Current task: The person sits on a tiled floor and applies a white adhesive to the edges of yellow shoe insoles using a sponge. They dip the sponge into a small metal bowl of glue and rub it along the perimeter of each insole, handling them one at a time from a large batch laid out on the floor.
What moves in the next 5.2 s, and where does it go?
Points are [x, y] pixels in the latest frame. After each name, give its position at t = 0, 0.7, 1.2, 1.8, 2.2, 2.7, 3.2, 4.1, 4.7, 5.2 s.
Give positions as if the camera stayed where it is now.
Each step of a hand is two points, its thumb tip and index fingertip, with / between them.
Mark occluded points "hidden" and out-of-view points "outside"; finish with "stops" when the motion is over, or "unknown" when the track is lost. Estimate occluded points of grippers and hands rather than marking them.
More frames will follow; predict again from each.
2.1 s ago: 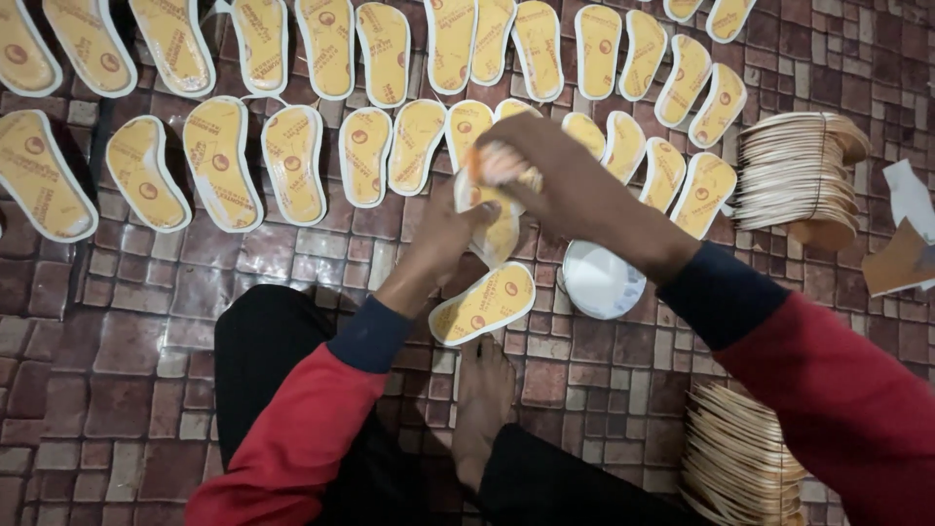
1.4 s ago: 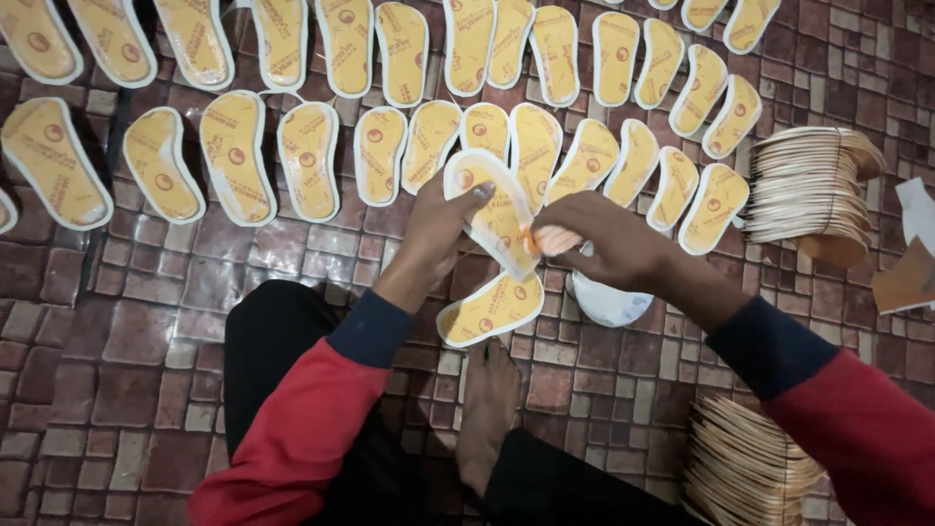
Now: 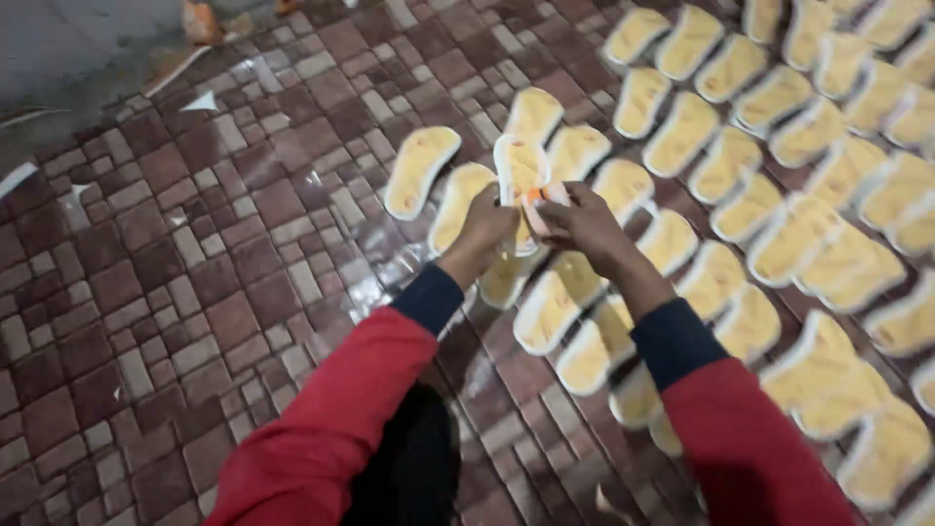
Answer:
orange sponge applicator: [545, 205] [488, 116] [567, 142] [815, 478] outside outside outside outside outside outside
yellow insole with white edge: [522, 184] [484, 114] [475, 124] stops
left hand: [526, 213]/[525, 189] [479, 120]/[469, 113] [525, 135]/[504, 119] outside outside outside outside outside outside outside
right hand: [536, 206]/[547, 192] [475, 105]/[490, 107] [559, 143]/[568, 130] [804, 494]/[815, 458] outside outside outside outside outside outside

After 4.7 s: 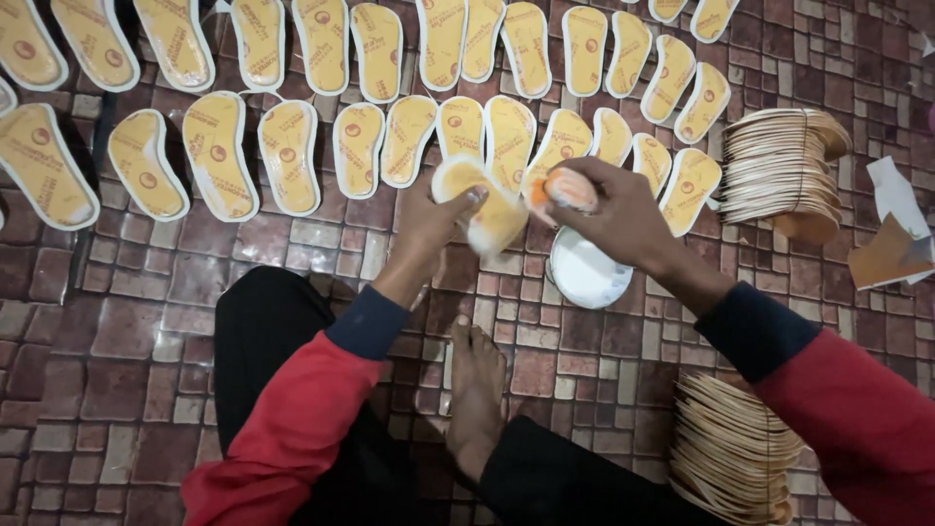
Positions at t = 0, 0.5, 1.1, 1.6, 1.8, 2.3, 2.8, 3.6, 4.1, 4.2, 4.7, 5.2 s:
orange sponge applicator: [564, 190] [540, 167] [551, 231] [537, 181] [536, 190] [531, 239] [542, 171] [523, 206] [480, 205] [459, 178] [169, 137] outside
yellow insole with white edge: [482, 205] [498, 229] [469, 198] [475, 167] [481, 167] [475, 167] [471, 195] [471, 205] [435, 185] [412, 165] [109, 124] outside
left hand: [487, 190]/[466, 172] [503, 217]/[495, 189] [453, 169]/[445, 152] [497, 202]/[484, 184] [506, 201]/[496, 184] [499, 194]/[489, 181] [483, 179]/[467, 172] [474, 176]/[465, 164] [418, 140]/[407, 133] [402, 138]/[389, 128] [140, 165]/[91, 123] outside
right hand: [547, 211]/[551, 173] [543, 185]/[526, 144] [546, 246]/[536, 217] [534, 198]/[525, 159] [539, 200]/[515, 175] [530, 258]/[514, 223] [527, 192]/[531, 146] [534, 223]/[503, 188] [476, 219]/[463, 187] [453, 194]/[444, 161] [145, 144]/[161, 115] outside

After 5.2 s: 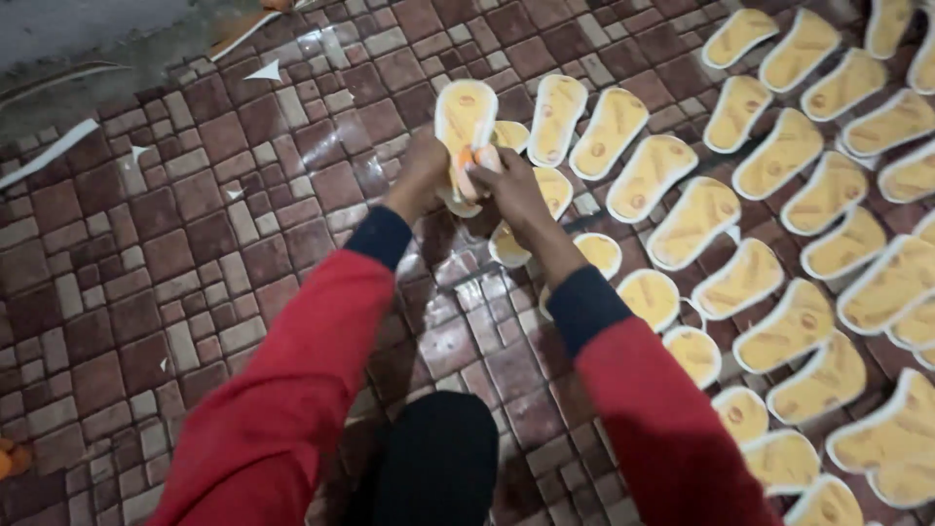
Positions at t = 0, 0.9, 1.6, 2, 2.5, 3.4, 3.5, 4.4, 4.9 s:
orange sponge applicator: [476, 165] [564, 189] [772, 325] [803, 310] [839, 455] outside outside outside outside
yellow insole with white edge: [465, 142] [446, 139] [446, 139] [446, 139] [446, 139] hidden hidden hidden hidden
left hand: [469, 126]/[467, 130] [519, 214]/[524, 211] [636, 421]/[627, 413] [640, 432]/[640, 414] [646, 426]/[641, 422] outside outside outside outside
right hand: [469, 161]/[484, 148] [554, 192]/[567, 179] [755, 327]/[763, 303] [789, 315]/[803, 289] [819, 466]/[837, 437] outside outside outside outside

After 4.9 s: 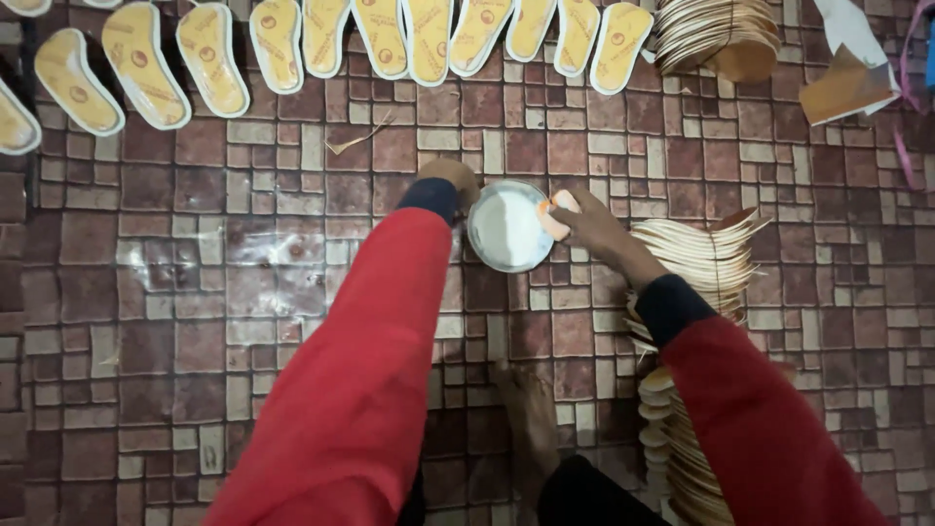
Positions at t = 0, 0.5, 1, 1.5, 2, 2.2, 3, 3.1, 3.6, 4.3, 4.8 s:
orange sponge applicator: [557, 213] [557, 246] [695, 273] [706, 343] [710, 340] [710, 314] [597, 156] [519, 166] [373, 301] [388, 286] [358, 315]
small metal glue bowl: [510, 226] [512, 253] [511, 267] stops
bundle of yellow insoles: [695, 275] [695, 275] [695, 275] [698, 293] [681, 284] [683, 271] [515, 154] [440, 175] [298, 328] [281, 361] [262, 402]
left hand: [463, 197]/[460, 199] [489, 214]/[486, 214] [637, 217]/[633, 220] [707, 250]/[699, 215] [681, 241]/[658, 225] [676, 240]/[651, 215] [464, 144]/[438, 107] [397, 181]/[363, 131] [271, 331]/[244, 308] [275, 328]/[258, 314] [184, 447]/[169, 410]
right hand: [537, 200]/[552, 195] [551, 239]/[562, 226] [690, 271]/[707, 261] [726, 348]/[717, 352] [729, 335]/[724, 347] [731, 313]/[731, 321] [602, 148]/[607, 144] [522, 158]/[533, 150] [360, 298]/[386, 272] [372, 294]/[392, 261] [340, 322]/[350, 283]

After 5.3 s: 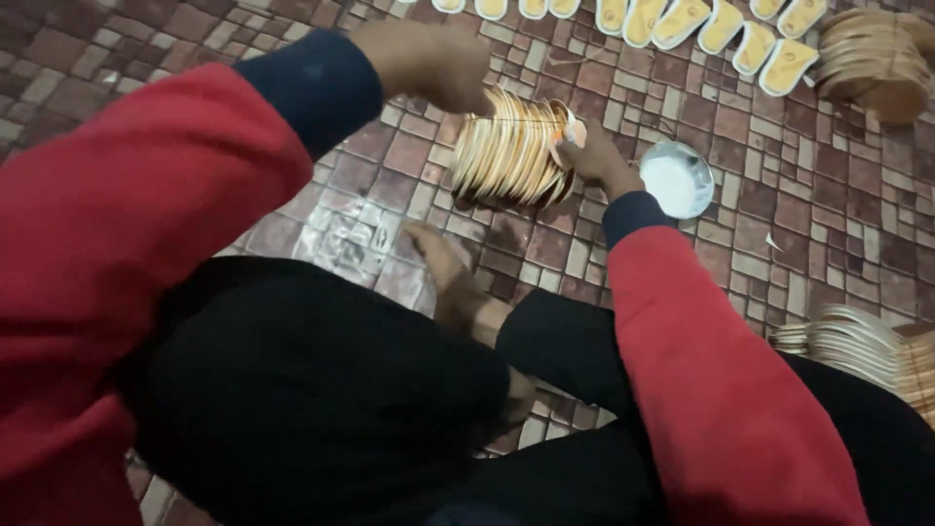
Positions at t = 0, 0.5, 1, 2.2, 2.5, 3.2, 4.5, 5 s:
orange sponge applicator: [568, 142] [564, 144] [597, 157] [603, 144] stops
bundle of yellow insoles: [510, 152] [510, 152] [518, 126] [514, 124] [517, 136] [497, 144] [511, 127] [516, 142]
yellow insole with white edge: hidden hidden hidden hidden [546, 127] [504, 134] [528, 119] [549, 123]
left hand: [494, 110]/[465, 95] [498, 88]/[474, 89] [495, 125]/[459, 94] [480, 146]/[458, 132] [479, 165]/[467, 157] [520, 99]/[498, 76] [529, 67]/[497, 68] [504, 114]/[478, 114]
right hand: [559, 140]/[585, 119] [559, 144]/[560, 127] [595, 135]/[605, 138] [583, 117]/[580, 104] [540, 99]/[576, 61] [493, 141]/[530, 135] [522, 112]/[529, 110] [548, 124]/[532, 133]

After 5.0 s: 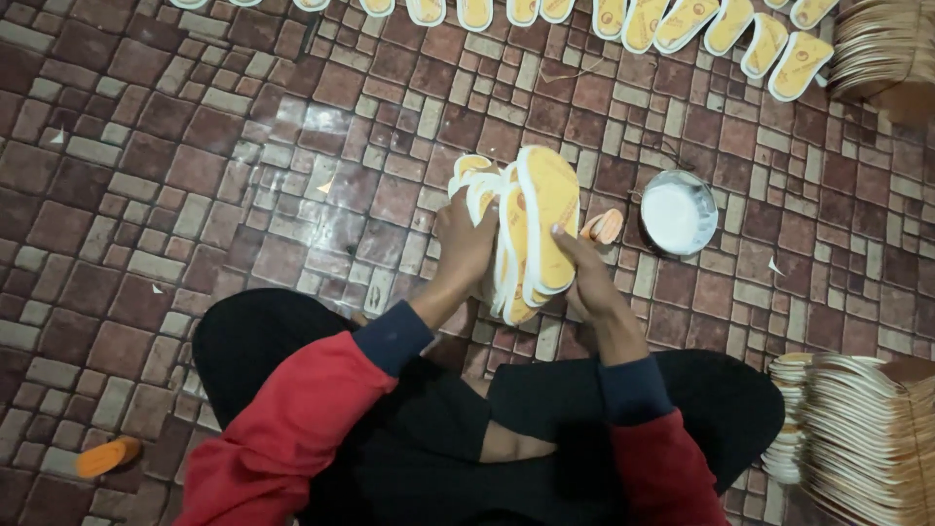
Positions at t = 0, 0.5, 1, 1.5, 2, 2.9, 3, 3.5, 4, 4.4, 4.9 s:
orange sponge applicator: [603, 226] [603, 226] [603, 226] [603, 226] [612, 214] [696, 213] [701, 217] [703, 216] [711, 218] [690, 216] [735, 237]
yellow insole with white edge: [549, 218] [552, 222] [592, 198] [523, 232] [511, 224] [561, 213] [562, 216] [552, 234] [563, 220] stops
left hand: [499, 201]/[470, 187] [491, 184]/[471, 169] [423, 169]/[429, 171] [488, 189]/[461, 168] [530, 240]/[487, 179] [574, 233]/[547, 158] [578, 233]/[552, 157] [572, 205]/[509, 173] [572, 211]/[539, 185] [569, 214]/[552, 192] [566, 206]/[550, 182]
right hand: [548, 226]/[530, 223] [549, 223]/[527, 211] [590, 197]/[578, 194] [510, 244]/[541, 214] [588, 217]/[609, 202] [700, 196]/[686, 181] [705, 203]/[704, 186] [708, 198]/[723, 185] [695, 220]/[717, 202] [676, 229]/[688, 213] [714, 241]/[734, 232]

